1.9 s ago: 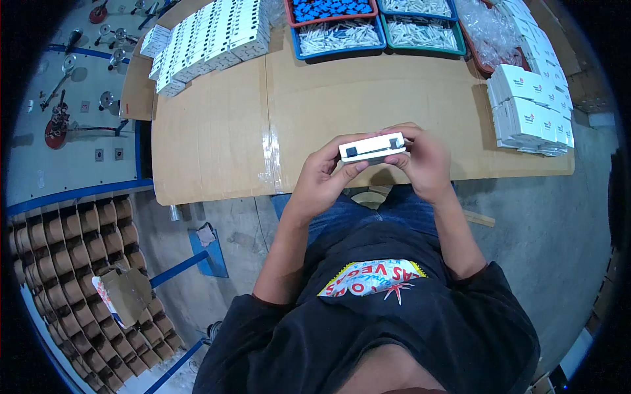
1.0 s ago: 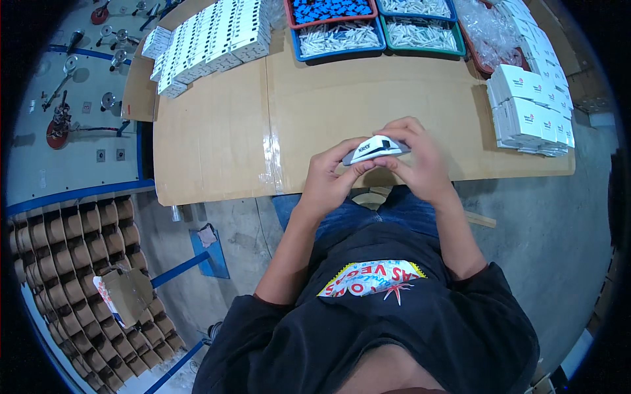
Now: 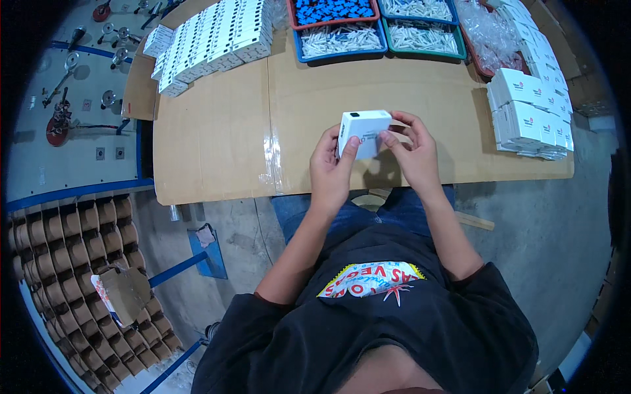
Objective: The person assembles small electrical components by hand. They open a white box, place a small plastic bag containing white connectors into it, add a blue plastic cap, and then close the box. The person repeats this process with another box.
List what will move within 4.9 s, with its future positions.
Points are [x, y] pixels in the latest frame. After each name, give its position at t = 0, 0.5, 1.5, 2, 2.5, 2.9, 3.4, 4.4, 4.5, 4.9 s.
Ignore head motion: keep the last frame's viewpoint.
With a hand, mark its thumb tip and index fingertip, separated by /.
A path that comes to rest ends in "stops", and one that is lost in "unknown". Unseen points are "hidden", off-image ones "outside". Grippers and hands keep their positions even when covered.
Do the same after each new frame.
white plastic box with black ports: [364, 134] [390, 128] [362, 120] [273, 48] outside [178, 9] [180, 18] [173, 22] stops
left hand: [357, 140]/[353, 126] [381, 166]/[382, 138] [277, 128]/[275, 122] [340, 100]/[346, 108] [361, 112]/[362, 126] [361, 114]/[365, 128] [367, 114]/[375, 130] [364, 116]/[370, 132] [363, 116]/[369, 132] [362, 113]/[366, 128]
right hand: [383, 132]/[389, 117] [384, 142]/[391, 108] [372, 127]/[372, 108] [300, 48]/[293, 30] outside [184, 3]/outside [184, 10]/[181, 5] [181, 14]/[177, 9] [182, 16]/[178, 10] [342, 56]/[338, 51]

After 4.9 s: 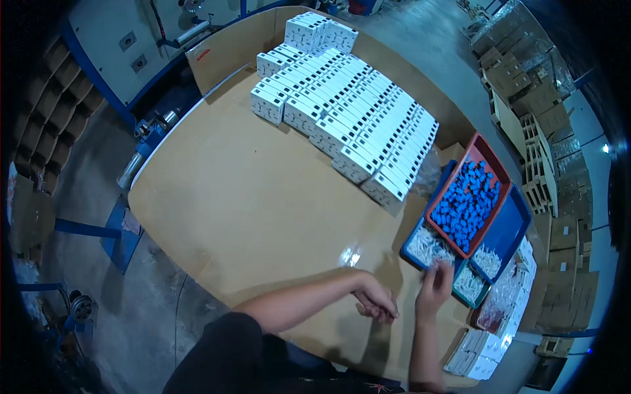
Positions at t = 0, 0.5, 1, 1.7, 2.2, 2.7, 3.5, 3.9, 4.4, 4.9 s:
white plastic box base: hidden hidden hidden hidden [490, 376] [490, 376] [485, 366] [501, 381] [478, 368] [424, 371]
white square box lid with logo: hidden hidden hidden hidden [493, 375] [493, 375] [489, 365] [504, 381] [484, 365] [429, 374]
left hand: [397, 316]/[387, 324] [395, 277]/[394, 286] [348, 319]/[348, 313] [346, 315]/[345, 311] [349, 318]/[351, 315] [387, 358]/[396, 353] [387, 357]/[396, 351] [386, 358]/[394, 352] [414, 352]/[414, 342] [423, 354]/[422, 352]
right hand: [426, 271]/[428, 265] [409, 357]/[410, 353] [389, 333]/[387, 328] [394, 329]/[390, 326] [384, 334]/[382, 329] [464, 359]/[469, 354] [484, 365]/[486, 372] [495, 382]/[499, 387] [466, 367]/[477, 365] [417, 369]/[441, 349]

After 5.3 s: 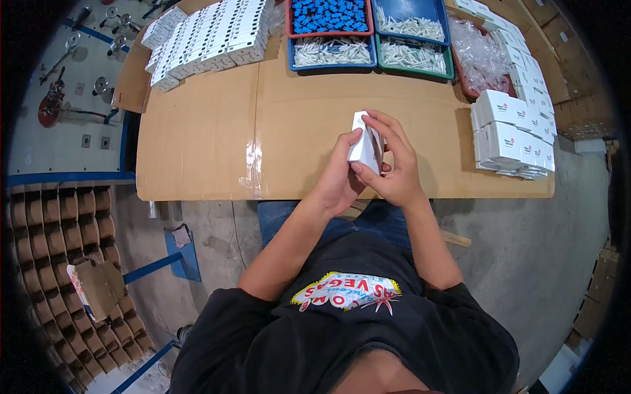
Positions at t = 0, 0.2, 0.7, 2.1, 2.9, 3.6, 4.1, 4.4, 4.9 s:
white plastic box base: [362, 145] [357, 149] [343, 147] [352, 147] [340, 142] [344, 139] [355, 136] stops
white square box lid with logo: [373, 146] [367, 150] [354, 151] [360, 147] [348, 141] [351, 137] [363, 137] [368, 145] [363, 142]
left hand: [354, 128]/[380, 137] [346, 127]/[373, 134] [334, 129]/[356, 126] [348, 135]/[359, 129] [336, 130]/[340, 122] [350, 147]/[337, 112] [346, 130]/[361, 133] [355, 135]/[374, 144] [353, 134]/[371, 140]
right hand: [354, 167]/[366, 120] [351, 170]/[358, 124] [347, 166]/[347, 124] [373, 168]/[358, 126] [377, 131]/[349, 128] [357, 146]/[355, 134] [355, 158]/[364, 120] [359, 159]/[366, 121] [362, 158]/[362, 121]

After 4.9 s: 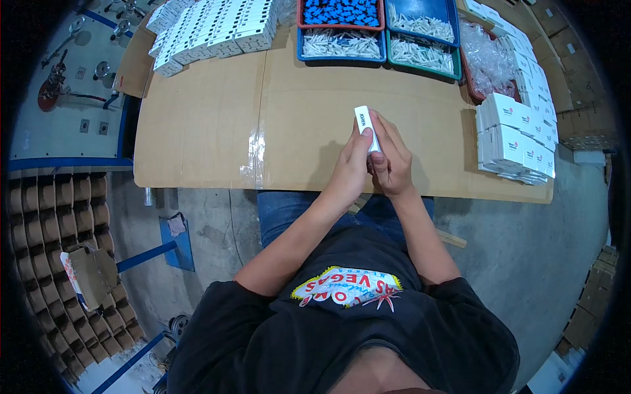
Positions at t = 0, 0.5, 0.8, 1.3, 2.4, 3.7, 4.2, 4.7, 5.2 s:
white plastic box base: [366, 130] [362, 131] [361, 129] [356, 124] [356, 123] [355, 133] [330, 132] [323, 128] [325, 123]
white square box lid with logo: [375, 134] [372, 131] [371, 128] [366, 124] [366, 122] [372, 126] [389, 123] [384, 124] [381, 126]
left hand: [363, 126]/[379, 134] [358, 128]/[377, 135] [359, 125]/[375, 130] [365, 138]/[339, 99] [372, 142]/[342, 104] [368, 146]/[338, 107] [311, 121]/[330, 118] [333, 133]/[295, 110] [347, 144]/[305, 111]
right hand: [371, 151]/[373, 114] [380, 146]/[370, 114] [376, 146]/[368, 112] [370, 141]/[369, 109] [374, 144]/[365, 114] [391, 140]/[373, 117] [406, 121]/[388, 122] [391, 130]/[402, 116] [373, 136]/[387, 117]

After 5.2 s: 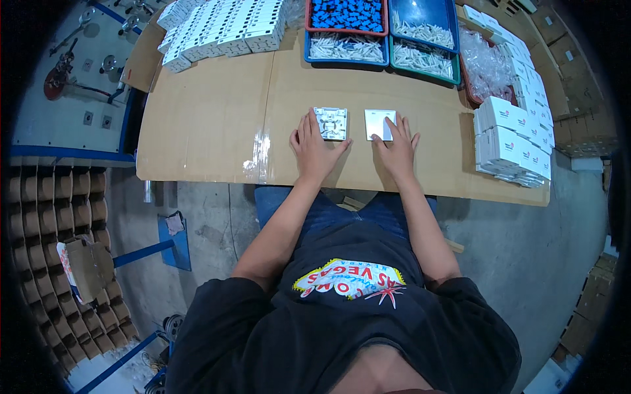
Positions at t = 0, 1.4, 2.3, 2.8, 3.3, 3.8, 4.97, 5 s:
small clear plastic bag: hidden hidden hidden [502, 60] [499, 58] [378, 138] [356, 135] [357, 134]
left hand: [349, 143]/[309, 110] [343, 144]/[309, 112] [342, 146]/[308, 115] [346, 147]/[311, 115] [336, 138]/[308, 114] [360, 122]/[364, 129] [352, 137]/[344, 130] [356, 142]/[350, 134]
right hand: [374, 137]/[388, 119] [388, 133]/[397, 119] [496, 59]/[497, 61] [497, 58]/[499, 64] [500, 57]/[496, 45] [381, 146]/[381, 116] [368, 138]/[365, 137] [368, 138]/[366, 136]

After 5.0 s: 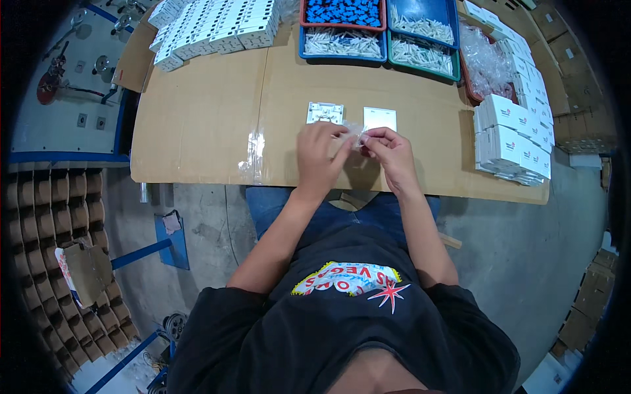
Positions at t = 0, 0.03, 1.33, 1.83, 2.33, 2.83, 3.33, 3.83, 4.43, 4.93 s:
left hand: [349, 137]/[341, 130] [353, 143]/[347, 135] [353, 135]/[361, 138] [347, 133]/[349, 125] [348, 134]/[345, 122] [351, 135]/[347, 121] [344, 133]/[348, 122] [339, 131]/[345, 122] [333, 131]/[344, 128] [339, 134]/[335, 114]
right hand: [365, 138]/[363, 137] [366, 137]/[364, 136] [370, 139]/[366, 130] [368, 134]/[372, 127] [361, 140]/[357, 134] [361, 144]/[351, 137] [365, 140]/[359, 132] [361, 146]/[354, 139] stops

